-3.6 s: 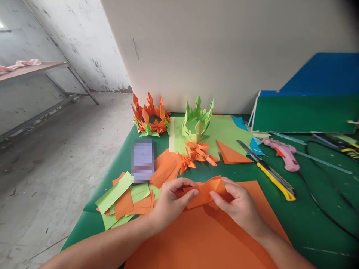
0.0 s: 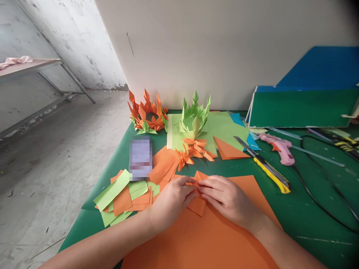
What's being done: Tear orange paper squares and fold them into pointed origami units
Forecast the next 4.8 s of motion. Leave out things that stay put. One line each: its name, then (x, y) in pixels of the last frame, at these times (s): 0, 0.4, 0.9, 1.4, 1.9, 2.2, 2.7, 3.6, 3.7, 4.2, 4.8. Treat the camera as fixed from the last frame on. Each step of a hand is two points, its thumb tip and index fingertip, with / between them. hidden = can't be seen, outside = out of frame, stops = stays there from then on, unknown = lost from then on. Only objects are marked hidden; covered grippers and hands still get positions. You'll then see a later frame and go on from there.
small orange paper square: (199, 194) (199, 195) (200, 193) (201, 193) (202, 194) (200, 192) (197, 188) (198, 188) (199, 186) stops
left hand: (195, 191)/(199, 195) (196, 193)/(203, 194) (194, 197)/(199, 199) (193, 195)/(201, 200) (195, 190)/(201, 186) (192, 186)/(198, 181) (189, 181)/(193, 178) (194, 196)/(194, 198) (194, 195)/(193, 198) (189, 190)/(191, 194) (186, 190)/(190, 197)
right hand: (205, 194)/(197, 192) (204, 194)/(196, 193) (211, 193)/(209, 199) (214, 190)/(217, 201) (210, 186)/(206, 172) (213, 181)/(209, 173) (214, 181)/(208, 174) (211, 198)/(209, 199) (210, 194)/(209, 199) (210, 191)/(208, 194) (209, 189)/(205, 193)

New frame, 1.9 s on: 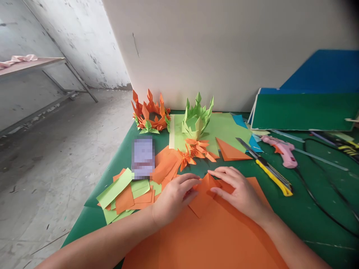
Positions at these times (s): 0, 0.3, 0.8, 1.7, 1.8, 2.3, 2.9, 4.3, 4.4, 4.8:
small orange paper square: (204, 194) (202, 192) (199, 188) (201, 188) (201, 186) stops
left hand: (197, 190)/(203, 187) (194, 186)/(200, 181) (191, 181)/(196, 178) (196, 196)/(196, 198) (197, 195)/(195, 198) (191, 190)/(193, 194) (188, 190)/(192, 197) (188, 216)/(197, 198) stops
right hand: (213, 187)/(208, 172) (215, 181)/(211, 173) (216, 182)/(211, 174) (213, 198)/(211, 200) (213, 195)/(211, 199) (212, 191)/(210, 194) (211, 190)/(207, 194) (212, 188)/(214, 195) stops

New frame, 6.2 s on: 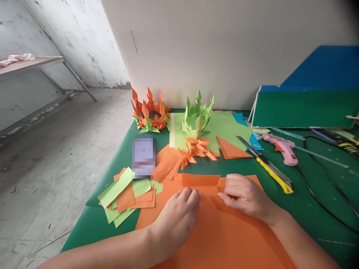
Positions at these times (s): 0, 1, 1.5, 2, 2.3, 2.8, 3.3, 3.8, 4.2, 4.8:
left hand: (186, 212)/(194, 206) (182, 210)/(191, 203) (192, 206)/(203, 203) (194, 204)/(203, 204) (196, 200)/(197, 206) (196, 202)/(196, 208) (195, 205)/(200, 204) (198, 217)/(203, 202) stops
right hand: (219, 191)/(236, 203) (216, 190)/(218, 196) (214, 180)/(206, 171) (213, 184)/(205, 183) (212, 189)/(210, 195) (212, 192)/(209, 197) (212, 193)/(207, 194) stops

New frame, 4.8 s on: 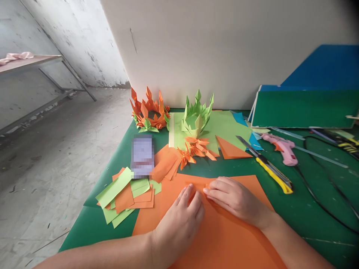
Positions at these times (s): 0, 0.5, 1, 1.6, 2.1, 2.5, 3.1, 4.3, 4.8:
left hand: (196, 217)/(200, 200) (197, 218)/(200, 201) (198, 218)/(201, 200) (198, 220)/(200, 201) (199, 218)/(201, 202) (193, 200)/(196, 202) (195, 192)/(203, 190) (199, 184)/(206, 179) (204, 193)/(205, 185)
right hand: (211, 195)/(206, 197) (212, 194)/(205, 196) (210, 194)/(202, 192) (208, 189)/(187, 183) (228, 184)/(215, 190) (222, 183)/(212, 176) (212, 190)/(205, 180) (209, 197)/(201, 200) (207, 192)/(208, 199)

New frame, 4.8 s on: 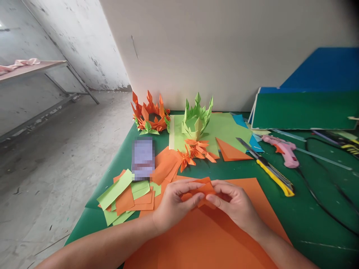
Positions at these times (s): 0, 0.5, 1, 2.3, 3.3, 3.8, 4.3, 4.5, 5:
small orange paper square: (202, 191) (202, 189) (202, 197) (203, 202) (204, 198) (204, 197) (204, 197) (205, 197) (202, 198)
left hand: (203, 195)/(205, 187) (203, 195)/(199, 186) (203, 199)/(205, 189) (203, 196)/(199, 198) (198, 194)/(198, 199) (199, 193)/(198, 199) (198, 192)/(195, 200) (199, 192)/(196, 200) (192, 184)/(193, 191)
right hand: (207, 194)/(208, 201) (207, 194)/(211, 201) (210, 192)/(211, 195) (208, 195)/(210, 201) (211, 194)/(214, 198) (211, 194)/(212, 196) (213, 194)/(214, 199) (214, 194)/(216, 200) (203, 202)/(204, 196)

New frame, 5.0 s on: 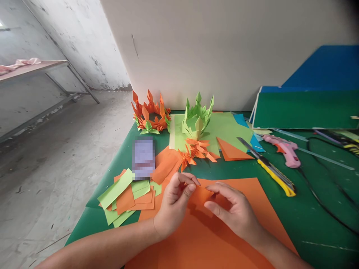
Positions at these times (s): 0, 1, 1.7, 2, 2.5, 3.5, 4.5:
small orange paper square: (202, 197) (199, 199) (199, 192) (198, 192) (200, 198) (205, 188) (203, 186)
left hand: (193, 184)/(193, 191) (190, 184)/(191, 193) (187, 183)/(188, 191) (187, 182)/(189, 190) (189, 184)/(190, 191) (203, 196)/(206, 198) (194, 192)/(200, 196)
right hand: (203, 202)/(204, 196) (198, 214)/(192, 207) (214, 195)/(205, 204) (210, 193)/(215, 207) (202, 202)/(211, 214) (207, 193)/(209, 201) (215, 192)/(208, 196)

